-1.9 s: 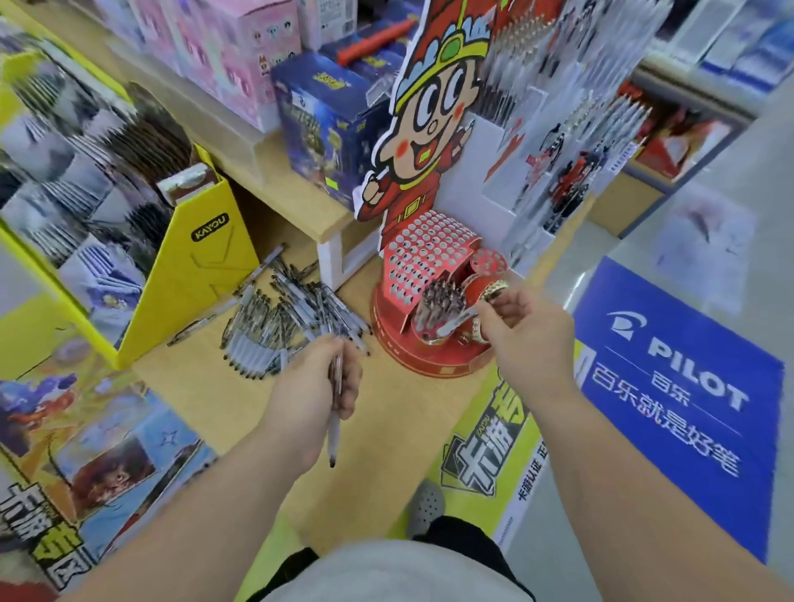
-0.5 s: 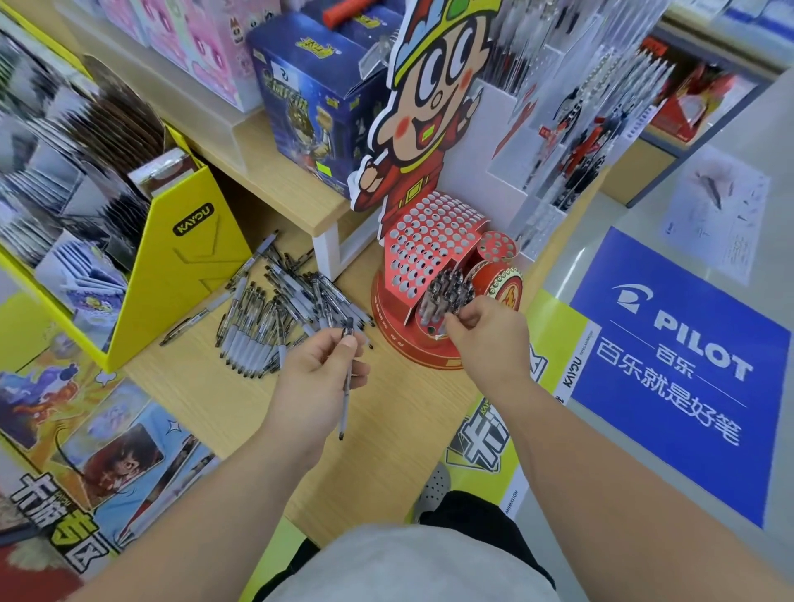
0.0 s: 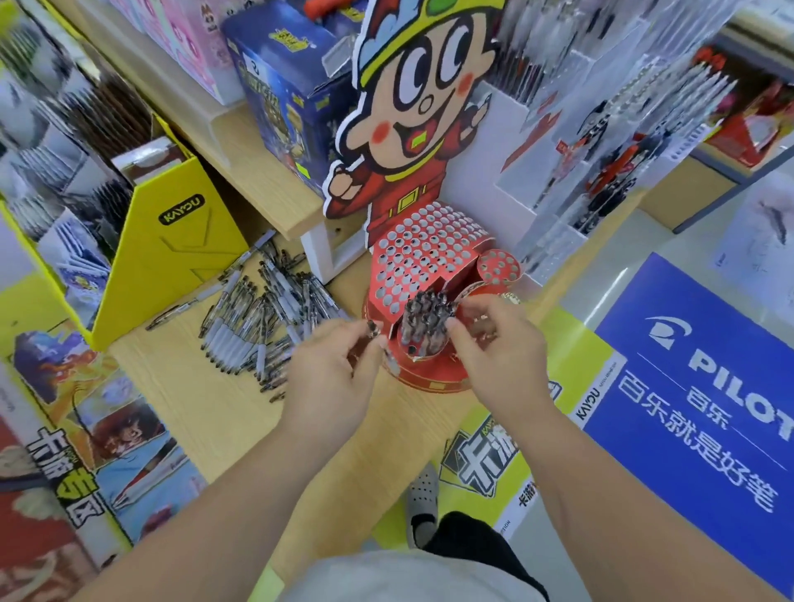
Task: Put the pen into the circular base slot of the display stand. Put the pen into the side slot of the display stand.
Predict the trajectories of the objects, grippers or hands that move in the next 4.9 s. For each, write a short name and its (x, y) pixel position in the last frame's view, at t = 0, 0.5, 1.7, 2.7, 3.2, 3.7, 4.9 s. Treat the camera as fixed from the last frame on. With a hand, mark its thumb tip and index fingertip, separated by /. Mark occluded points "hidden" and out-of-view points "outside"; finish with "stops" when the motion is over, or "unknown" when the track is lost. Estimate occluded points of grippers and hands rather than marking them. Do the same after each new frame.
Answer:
grey and black gel pen: (371, 335) (406, 337) hidden hidden hidden hidden hidden
bunch of grey gel pens: hidden hidden hidden (281, 305) (289, 302) (301, 304) (282, 341)
left hand: (375, 336)/(368, 353) (402, 334)/(397, 333) (415, 338)/(402, 358) (248, 353)/(235, 340) (269, 351)/(256, 334) (285, 280)/(271, 303) (277, 366)/(271, 351)
right hand: (451, 320)/(458, 306) (450, 333)/(446, 297) (447, 330)/(440, 299) (306, 323)/(321, 301) (299, 326)/(326, 310) (307, 316)/(316, 292) (300, 345)/(321, 325)

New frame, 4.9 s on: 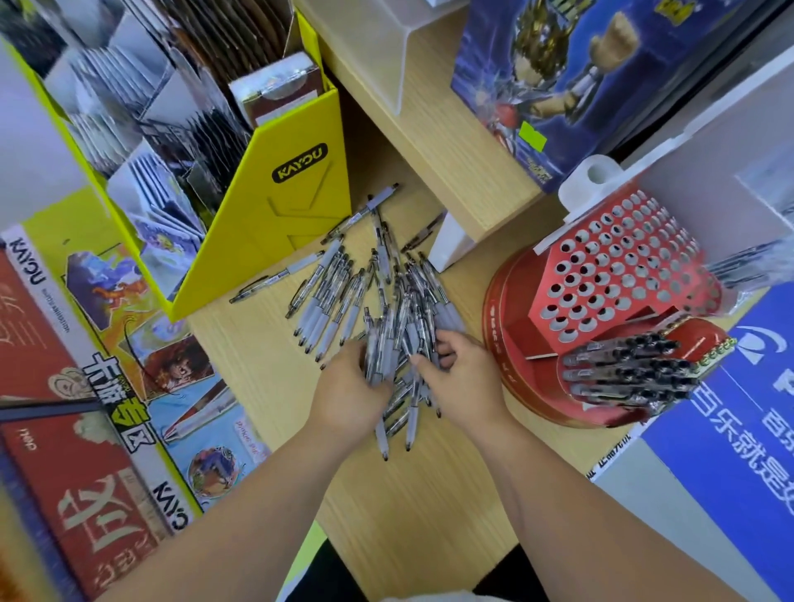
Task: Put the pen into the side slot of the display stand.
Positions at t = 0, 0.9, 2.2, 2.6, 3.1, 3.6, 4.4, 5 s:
bunch of grey gel pens: (395, 344) (388, 357) (347, 386) (372, 398) (363, 397) (368, 394) (365, 388) (341, 367)
left hand: (388, 374)/(383, 356) (380, 339)/(387, 344) (368, 390)/(360, 354) (368, 346)/(374, 345) (377, 359)/(378, 361) (394, 375)/(397, 355) (368, 355)/(385, 353) (351, 331)/(346, 319)
right hand: (415, 350)/(435, 325) (397, 359)/(391, 343) (413, 382)/(419, 360) (370, 375)/(378, 366) (368, 374)/(378, 373) (404, 343)/(397, 359) (364, 366)/(376, 347) (416, 346)/(390, 368)

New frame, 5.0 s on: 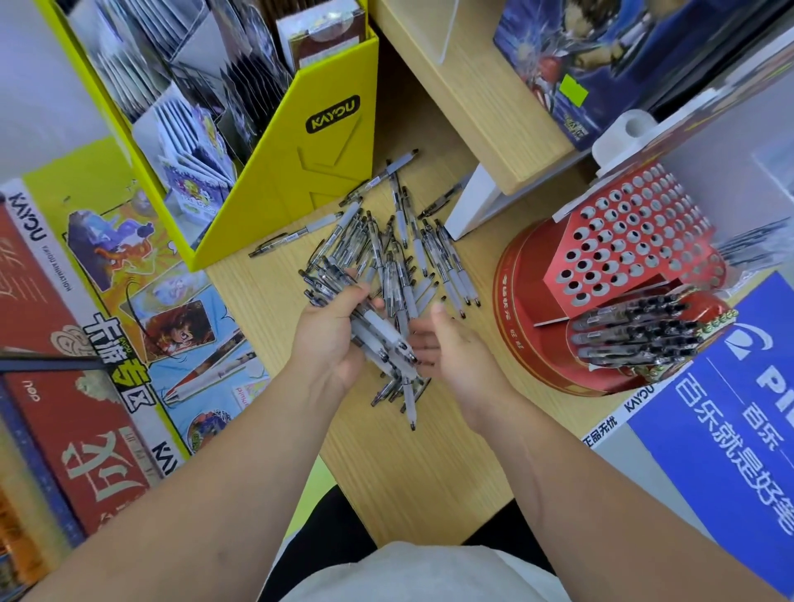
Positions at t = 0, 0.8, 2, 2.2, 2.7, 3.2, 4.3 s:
bunch of grey gel pens: (360, 320) (351, 327) (400, 378) (439, 400) (675, 501) outside outside
grey and black gel pen: hidden hidden (471, 395) (520, 440) outside outside outside
left hand: (371, 287)/(367, 275) (373, 309)/(372, 309) (429, 348)/(418, 347) (489, 377)/(430, 353) (734, 474)/(670, 445) outside outside
right hand: (434, 303)/(406, 325) (415, 294)/(411, 297) (448, 383)/(451, 403) (492, 420)/(511, 464) (784, 510)/outside outside outside

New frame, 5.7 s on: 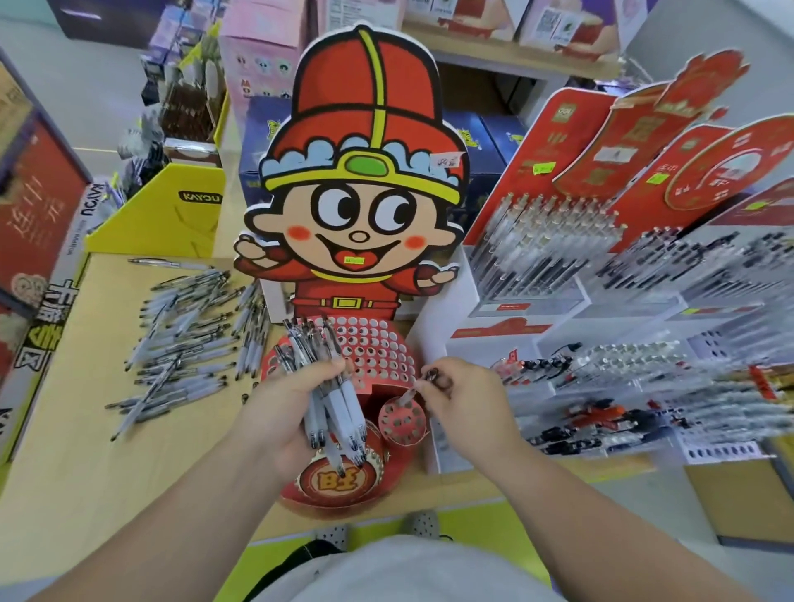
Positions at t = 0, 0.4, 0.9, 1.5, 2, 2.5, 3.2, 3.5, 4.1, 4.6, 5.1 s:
bunch of grey gel pens: (325, 392) (318, 398) (316, 392) (317, 396) (335, 408) (372, 419) (340, 415) (337, 419) (330, 420) (342, 419) (371, 427)
grey and black gel pen: (418, 386) (411, 386) (410, 388) (407, 393) (404, 395) (404, 395) (404, 395) (404, 395) (404, 395) (404, 395) hidden
grey and black gel pen: hidden hidden hidden hidden hidden (413, 417) (433, 390) (427, 395) (415, 394) (415, 395) hidden
left hand: (344, 363)/(353, 368) (339, 367)/(342, 364) (335, 360)/(340, 358) (335, 368)/(340, 359) (363, 386)/(364, 382) (408, 409)/(409, 408) (374, 390)/(373, 386) (369, 391)/(370, 385) (361, 392)/(362, 383) (371, 393)/(373, 389) (411, 429)/(412, 393)
right hand: (418, 378)/(422, 380) (411, 376)/(420, 378) (408, 379)/(411, 377) (401, 390)/(405, 389) (400, 360)/(408, 357) (423, 360)/(428, 372) (445, 381)/(450, 376) (438, 386)/(443, 382) (421, 388)/(428, 386) (439, 368)/(438, 366) (399, 378)/(405, 369)

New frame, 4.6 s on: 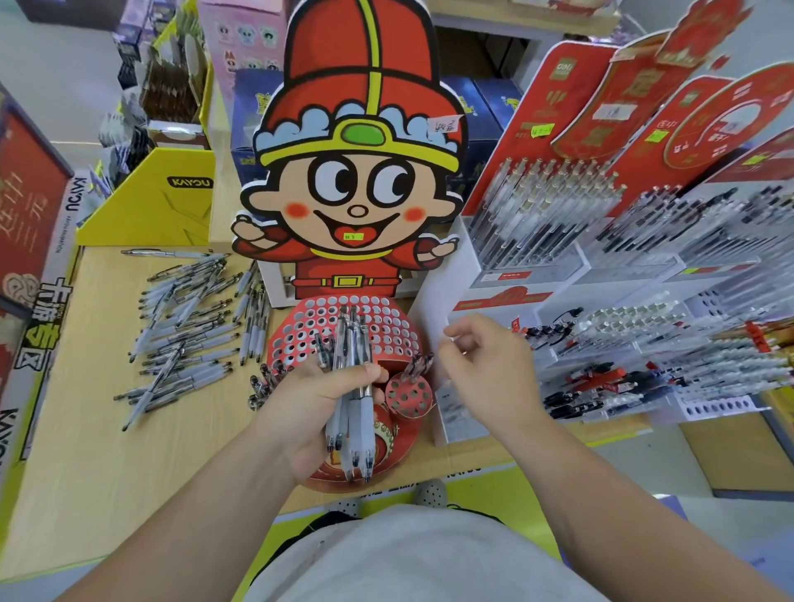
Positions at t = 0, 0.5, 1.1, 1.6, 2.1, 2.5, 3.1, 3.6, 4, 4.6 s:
bunch of grey gel pens: (351, 395) (381, 400) (358, 389) (358, 391) (359, 393) (363, 396) (356, 399) (368, 401) (353, 391) (330, 396)
grey and black gel pen: hidden (399, 392) (455, 365) (449, 372) (436, 375) (435, 371) (432, 369) hidden hidden hidden
grey and black gel pen: hidden hidden hidden hidden hidden hidden hidden (387, 409) (405, 374) (415, 370)
left hand: (379, 367)/(380, 364) (420, 399)/(418, 365) (391, 360)/(376, 354) (379, 376)/(384, 362) (379, 376)/(385, 363) (386, 376)/(394, 367) (377, 381)/(387, 368) (404, 388)/(420, 377) (384, 357)/(393, 357) (352, 359)/(364, 357)
right hand: (443, 340)/(442, 338) (405, 351)/(411, 342) (477, 333)/(478, 321) (455, 365)/(461, 357) (436, 372)/(444, 363) (433, 370)/(442, 362) (427, 372)/(439, 352) (418, 365)/(410, 364) (446, 340)/(440, 337) (430, 365)/(428, 357)

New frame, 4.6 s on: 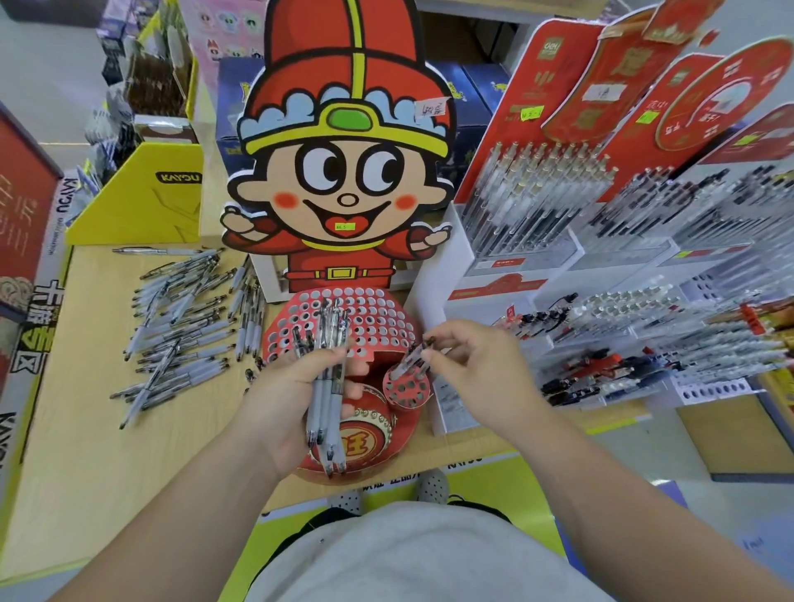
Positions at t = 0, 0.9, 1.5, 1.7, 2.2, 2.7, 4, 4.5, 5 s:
bunch of grey gel pens: (325, 387) (322, 401) (337, 409) (350, 409) (376, 410) (348, 399) (347, 399) (354, 401) (359, 399)
grey and black gel pen: hidden hidden hidden (367, 401) (396, 413) (457, 347) (419, 370) hidden hidden
left hand: (346, 350)/(359, 347) (341, 366)/(352, 356) (363, 378)/(367, 378) (386, 388)/(388, 385) (414, 388)/(416, 382) (369, 365)/(380, 360) (366, 372)/(379, 370) (388, 379)/(392, 376) (394, 372)/(412, 376)
right hand: (426, 355)/(423, 346) (402, 361)/(398, 354) (389, 344)/(391, 338) (387, 356)/(392, 361) (424, 366)/(428, 370) (492, 324)/(497, 322) (423, 368)/(423, 352) (412, 339)/(416, 333) (416, 341)/(404, 333)

